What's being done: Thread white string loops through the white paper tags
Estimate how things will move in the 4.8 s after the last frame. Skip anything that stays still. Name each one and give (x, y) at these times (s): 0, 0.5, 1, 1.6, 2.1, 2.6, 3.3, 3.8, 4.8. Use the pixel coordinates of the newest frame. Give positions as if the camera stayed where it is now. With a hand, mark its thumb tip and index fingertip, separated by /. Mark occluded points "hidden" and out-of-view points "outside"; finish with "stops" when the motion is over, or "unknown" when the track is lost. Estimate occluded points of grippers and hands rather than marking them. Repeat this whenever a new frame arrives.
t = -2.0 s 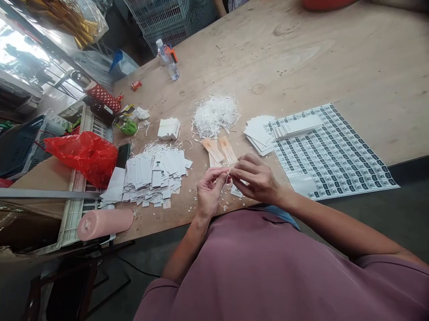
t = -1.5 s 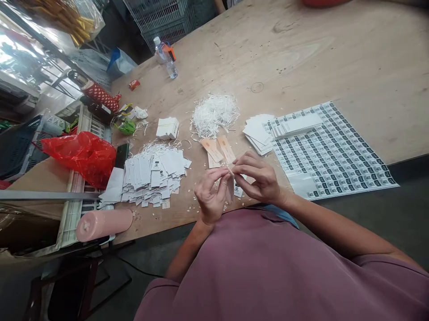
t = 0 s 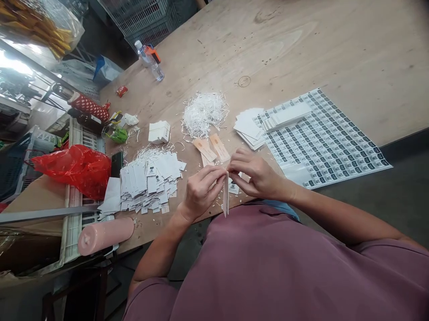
pair of paper tags: (226, 193) (232, 196) (241, 190) (248, 191) (252, 196) (253, 196) (221, 169) (226, 182) (228, 171)
white string loop: (226, 171) (224, 170) (222, 173) (212, 168) (219, 174) (220, 174) (214, 173) (224, 173) (224, 173)
left hand: (223, 178)/(230, 175) (222, 174)/(226, 178) (217, 175)/(221, 177) (205, 168)/(207, 165) (219, 176)/(218, 165) (221, 175)/(220, 174) (194, 172)/(196, 178) (200, 173)/(199, 179) (218, 176)/(214, 174)
right hand: (229, 172)/(230, 179) (227, 174)/(229, 179) (223, 174)/(223, 178) (221, 170)/(219, 175) (220, 176)/(222, 182) (219, 178)/(220, 184) (228, 172)/(226, 173) (237, 169)/(232, 165) (232, 170)/(230, 172)

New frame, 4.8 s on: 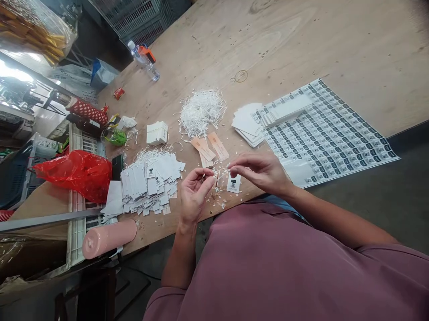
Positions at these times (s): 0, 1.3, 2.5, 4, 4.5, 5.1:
white string loop: (222, 174) (216, 176) (230, 174) stops
left hand: (215, 177)/(212, 174) (195, 185)/(199, 190) (227, 175)/(228, 179) (233, 176)/(234, 181) (230, 177)/(232, 181) (226, 179)/(226, 184)

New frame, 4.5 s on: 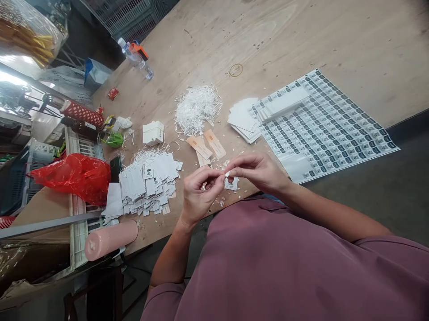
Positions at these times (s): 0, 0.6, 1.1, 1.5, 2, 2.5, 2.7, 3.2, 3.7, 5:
pair of paper tags: (224, 176) (223, 177) (203, 199) (148, 195) hidden hidden hidden hidden hidden hidden
white string loop: (226, 175) (226, 173) (212, 164) hidden hidden hidden hidden hidden hidden hidden
white paper tag with black logo: (232, 183) (232, 183) (232, 183) (232, 183) (232, 183) (232, 183) (232, 174) (237, 162) (234, 166) (216, 167)
orange and white paper tag: hidden hidden hidden hidden hidden hidden hidden hidden (190, 143) (220, 181)
left hand: (225, 176)/(228, 180) (221, 179)/(222, 183) (208, 188)/(205, 177) (139, 184)/(135, 174) (125, 185)/(123, 178) (169, 174)/(169, 169) (232, 175)/(225, 173) (222, 162)/(224, 163) (194, 146)/(188, 137) (210, 153)/(219, 153)
right hand: (227, 174)/(226, 172) (231, 167)/(226, 166) (214, 161)/(212, 158) (137, 157)/(133, 161) (156, 174)/(146, 170) (241, 112)/(240, 117) (240, 144)/(238, 150) (239, 159)/(238, 157) (235, 160)/(234, 156) (209, 147)/(216, 149)

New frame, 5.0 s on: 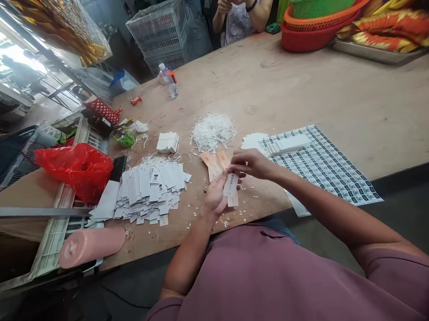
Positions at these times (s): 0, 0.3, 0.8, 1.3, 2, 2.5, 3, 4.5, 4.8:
white paper tag with black logo: (231, 184) (215, 185) (185, 179) (215, 159) (226, 192) (234, 195) (234, 197) (235, 196) (239, 193)
orange and white paper tag: (233, 198) (220, 200) (194, 192) (231, 176) (234, 214) (230, 194) (230, 196) (234, 193) (239, 188)
white string loop: hidden hidden (219, 101) (239, 146) (274, 171) (260, 194) (258, 199) (262, 198) (266, 195)
left hand: (228, 169)/(234, 172) (213, 175)/(222, 171) (195, 167)/(194, 162) (238, 152)/(235, 155) (254, 195)/(247, 193) (261, 196)/(257, 202) (260, 196)/(255, 204) (263, 195)/(255, 201) (267, 192)/(259, 199)
right hand: (228, 164)/(232, 168) (222, 144)/(224, 145) (213, 104)/(215, 102) (246, 145)/(239, 141) (278, 167)/(276, 171) (263, 196)/(259, 197) (261, 200)/(255, 196) (264, 198)/(262, 198) (267, 196)/(265, 196)

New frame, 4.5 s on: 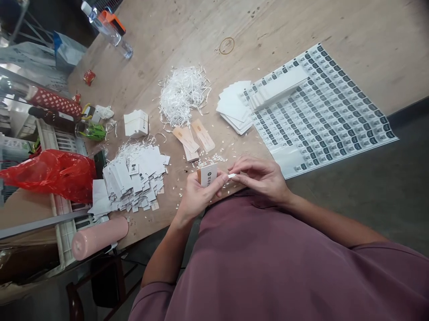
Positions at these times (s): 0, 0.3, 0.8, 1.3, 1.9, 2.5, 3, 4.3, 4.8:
white paper tag with black logo: (209, 176) (216, 169) (204, 166) (192, 172) (203, 187) (217, 199) (212, 196) (210, 193) (204, 170)
orange and white paper tag: (200, 177) (206, 169) (196, 166) (197, 191) (211, 211) (222, 222) (215, 216) (212, 202) hidden
white string loop: (231, 177) (237, 171) (237, 161) (251, 159) (221, 188) (216, 179) (212, 180) (204, 174) (205, 176)
left hand: (231, 174)/(227, 179) (237, 169)/(232, 175) (224, 165)/(218, 171) (211, 171)/(206, 173) (224, 187)/(219, 184) (207, 184)/(229, 189) (205, 188)/(215, 181) (207, 181)/(205, 176) (200, 178)/(202, 179)
right hand: (232, 177)/(231, 176) (238, 173)/(236, 172) (251, 156)/(252, 156) (253, 160)/(254, 161) (223, 189)/(217, 191) (215, 181)/(217, 183) (217, 180)/(215, 186) (207, 175)/(206, 180) (209, 177)/(203, 169)

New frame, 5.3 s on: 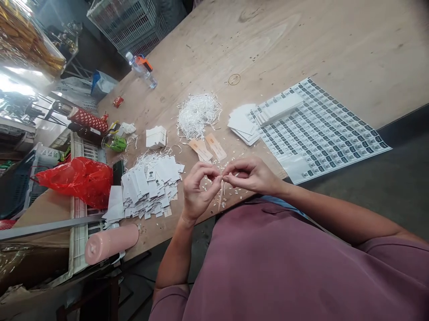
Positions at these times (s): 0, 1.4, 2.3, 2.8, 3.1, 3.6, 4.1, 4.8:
white paper tag with black logo: (222, 189) (236, 173) (244, 166) (248, 169) (244, 169) (248, 166) (250, 167) (246, 167)
white string loop: (222, 177) (229, 168) (231, 175) (229, 175) (230, 174) (232, 172) (248, 168) (246, 166)
left hand: (225, 177)/(223, 176) (207, 175)/(207, 175) (208, 190)/(208, 194) (208, 189)/(205, 193) (208, 183)/(209, 184) (212, 183)/(211, 183) (240, 171)/(238, 172) (244, 169)/(239, 173)
right hand: (221, 179)/(224, 181) (244, 158)/(238, 157) (248, 166)/(248, 159) (250, 163)/(250, 159) (248, 167)/(246, 159) (252, 164)/(251, 159) (255, 166)/(253, 163) (250, 164)/(248, 163)

